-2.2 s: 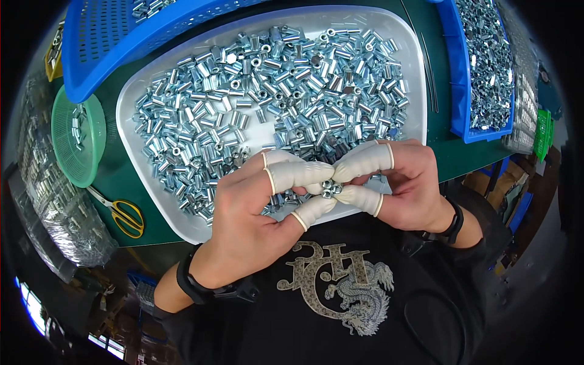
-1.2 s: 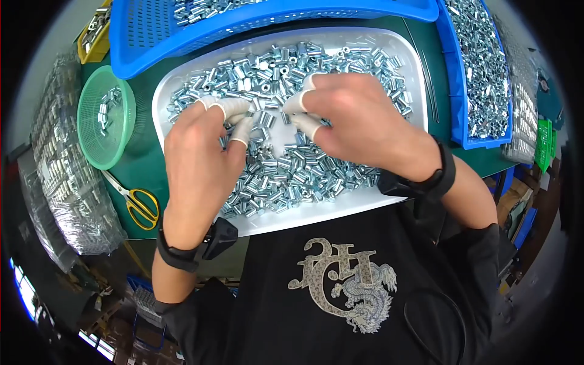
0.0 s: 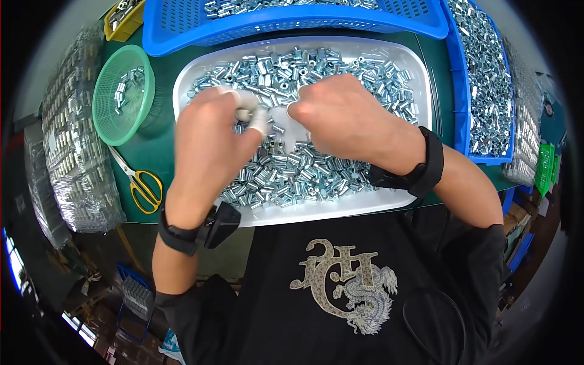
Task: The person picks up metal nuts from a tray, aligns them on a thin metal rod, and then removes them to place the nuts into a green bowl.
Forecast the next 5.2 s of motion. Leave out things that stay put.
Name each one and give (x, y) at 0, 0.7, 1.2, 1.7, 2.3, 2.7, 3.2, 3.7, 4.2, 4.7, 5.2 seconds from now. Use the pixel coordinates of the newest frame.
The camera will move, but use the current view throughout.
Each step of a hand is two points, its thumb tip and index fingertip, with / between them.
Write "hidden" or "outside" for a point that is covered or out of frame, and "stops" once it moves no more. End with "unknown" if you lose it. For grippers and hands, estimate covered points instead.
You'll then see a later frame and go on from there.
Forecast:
bunch of silver cylindrical nuts: hidden hidden (310, 166) (334, 176) (339, 182) (335, 179) (333, 176) hidden hidden hidden hidden
left hand: (257, 121)/(254, 114) (249, 146)/(246, 132) (295, 170)/(291, 149) (322, 181)/(326, 157) (328, 188)/(333, 164) (325, 187)/(329, 165) (323, 186)/(326, 165) (279, 38)/outside (240, 142)/(257, 128) (255, 133)/(261, 134) (261, 140)/(264, 128)
right hand: (320, 120)/(309, 117) (296, 134)/(293, 124) (323, 168)/(313, 153) (344, 183)/(339, 162) (351, 188)/(346, 169) (346, 187)/(341, 170) (340, 188)/(336, 172) (353, 18)/outside (297, 150)/(299, 140) (290, 149)/(289, 141) (292, 142)/(293, 135)

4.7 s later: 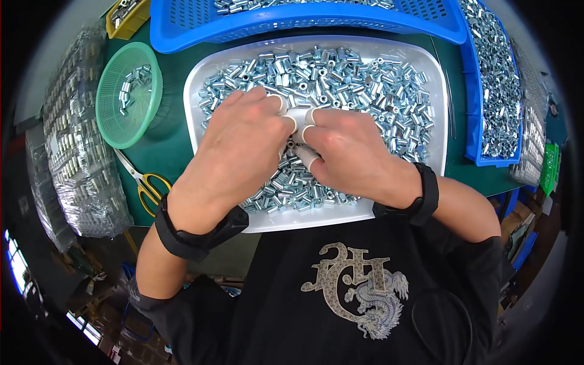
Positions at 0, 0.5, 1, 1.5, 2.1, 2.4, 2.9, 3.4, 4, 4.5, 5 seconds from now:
bunch of silver cylindrical nuts: hidden (292, 135) (303, 132) (344, 192) (349, 199) (347, 193) hidden hidden hidden hidden hidden
left hand: (271, 135)/(276, 136) (276, 142)/(280, 130) (291, 142)/(296, 124) (329, 201)/(334, 187) (335, 204)/(339, 191) (331, 196)/(335, 183) (293, 41)/(288, 13) (259, 127)/(259, 112) (258, 119)/(258, 106) (264, 119)/(265, 104) (349, 173)/(363, 158)
right hand: (306, 151)/(305, 143) (308, 144)/(309, 136) (321, 139)/(319, 129) (364, 194)/(356, 185) (369, 202)/(368, 195) (364, 195)/(371, 188) (345, 21)/(333, 2) (304, 132)/(303, 128) (311, 126)/(306, 122) (323, 142)/(324, 138) (377, 176)/(374, 157)

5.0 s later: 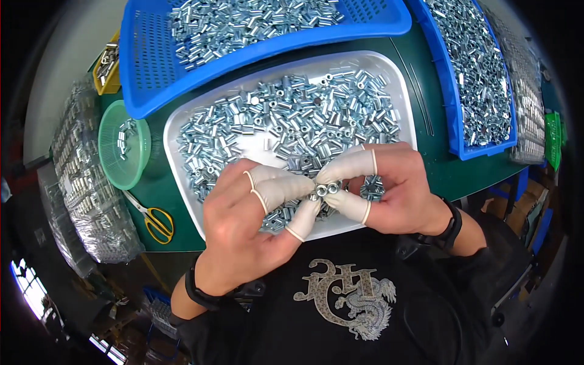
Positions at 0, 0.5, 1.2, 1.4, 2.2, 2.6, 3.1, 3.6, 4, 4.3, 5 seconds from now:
bunch of silver cylindrical nuts: (324, 191) (348, 215) (331, 195) hidden hidden hidden hidden hidden hidden hidden hidden
bunch of silver cylindrical nuts: hidden hidden hidden hidden hidden hidden hidden hidden (282, 148) (278, 151) (301, 208)
left hand: (303, 196)/(308, 182) (332, 228)/(328, 212) (303, 214)/(296, 195) (255, 171)/(245, 148) (269, 166)/(271, 163) (255, 172)/(258, 158) (228, 173)/(223, 164) unknown
right hand: (333, 194)/(322, 178) (353, 223)/(343, 203) (334, 198)/(324, 181) (300, 12)/(294, 1) (310, 154)/(307, 145) (304, 155)/(304, 146) (272, 150)/(271, 144) (294, 159)/(295, 154) (285, 159)/(296, 150) (286, 154)/(289, 147) (311, 212)/(299, 189)

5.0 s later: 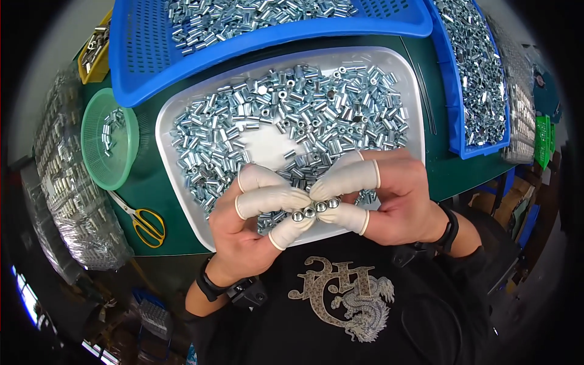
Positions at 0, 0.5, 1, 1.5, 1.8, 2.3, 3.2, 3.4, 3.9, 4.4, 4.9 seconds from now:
bunch of silver cylindrical nuts: (315, 209) (330, 196) (328, 195) (264, 15) hidden hidden hidden hidden hidden hidden hidden
bunch of silver cylindrical nuts: hidden hidden hidden hidden hidden hidden hidden hidden hidden (288, 138) (310, 177)
left hand: (306, 217)/(301, 197) (318, 207)/(321, 183) (315, 209)/(317, 183) (262, 53)/(253, 10) (245, 82)/(237, 51) (270, 139)/(274, 119) (270, 158)/(268, 141) (271, 159)/(269, 142) (267, 136)/(271, 118) (277, 145)/(284, 128) (299, 185)/(297, 168)
right hand: (326, 213)/(316, 189) (340, 197)/(334, 178) (339, 201)/(335, 182) (293, 31)/(282, 15) (324, 63)/(322, 43) (310, 137)/(306, 124) (310, 139)/(314, 134) (316, 135)/(320, 131) (305, 134)/(307, 133) (305, 150)/(315, 144) (318, 191)/(312, 172)

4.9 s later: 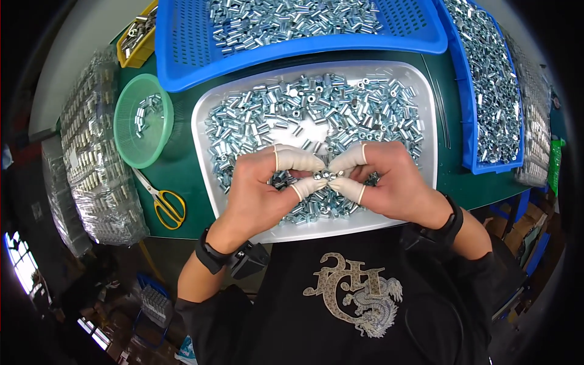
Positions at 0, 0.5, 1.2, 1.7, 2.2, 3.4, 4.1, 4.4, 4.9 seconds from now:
bunch of silver cylindrical nuts: (328, 175) (333, 206) (335, 200) (308, 26) hidden hidden hidden hidden hidden
left hand: (318, 183)/(318, 166) (324, 211)/(319, 190) (325, 210)/(325, 191) (299, 39)/(292, 24) (308, 136)/(302, 125) (284, 161)/(290, 146) (280, 142)/(289, 126) (285, 138)/(291, 133) (276, 140)/(280, 137)
right hand: (335, 189)/(331, 171) (341, 211)/(337, 193) (343, 213)/(339, 193) (314, 35)/(307, 20) (345, 136)/(344, 119) (325, 148)/(322, 143) (333, 138)/(327, 128) (329, 136)/(326, 130) (315, 142)/(314, 139)

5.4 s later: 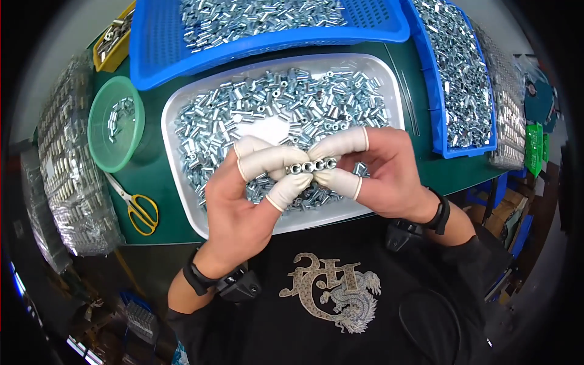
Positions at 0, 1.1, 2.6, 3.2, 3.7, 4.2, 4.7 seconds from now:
bunch of silver cylindrical nuts: (313, 166) (314, 180) hidden hidden hidden hidden hidden
bunch of silver cylindrical nuts: hidden hidden hidden hidden hidden (299, 116) (315, 135)
left hand: (297, 181)/(300, 158) (308, 191)/(308, 164) (238, 139)/(245, 121) (242, 127)/(246, 124) (247, 158)/(247, 146) (264, 159)/(273, 148) (261, 151)/(267, 149)
right hand: (321, 175)/(312, 154) (328, 182)/(323, 167) (283, 129)/(275, 121) (293, 127)/(282, 122) (308, 132)/(298, 129) (304, 121)/(299, 113) (318, 139)/(312, 129)

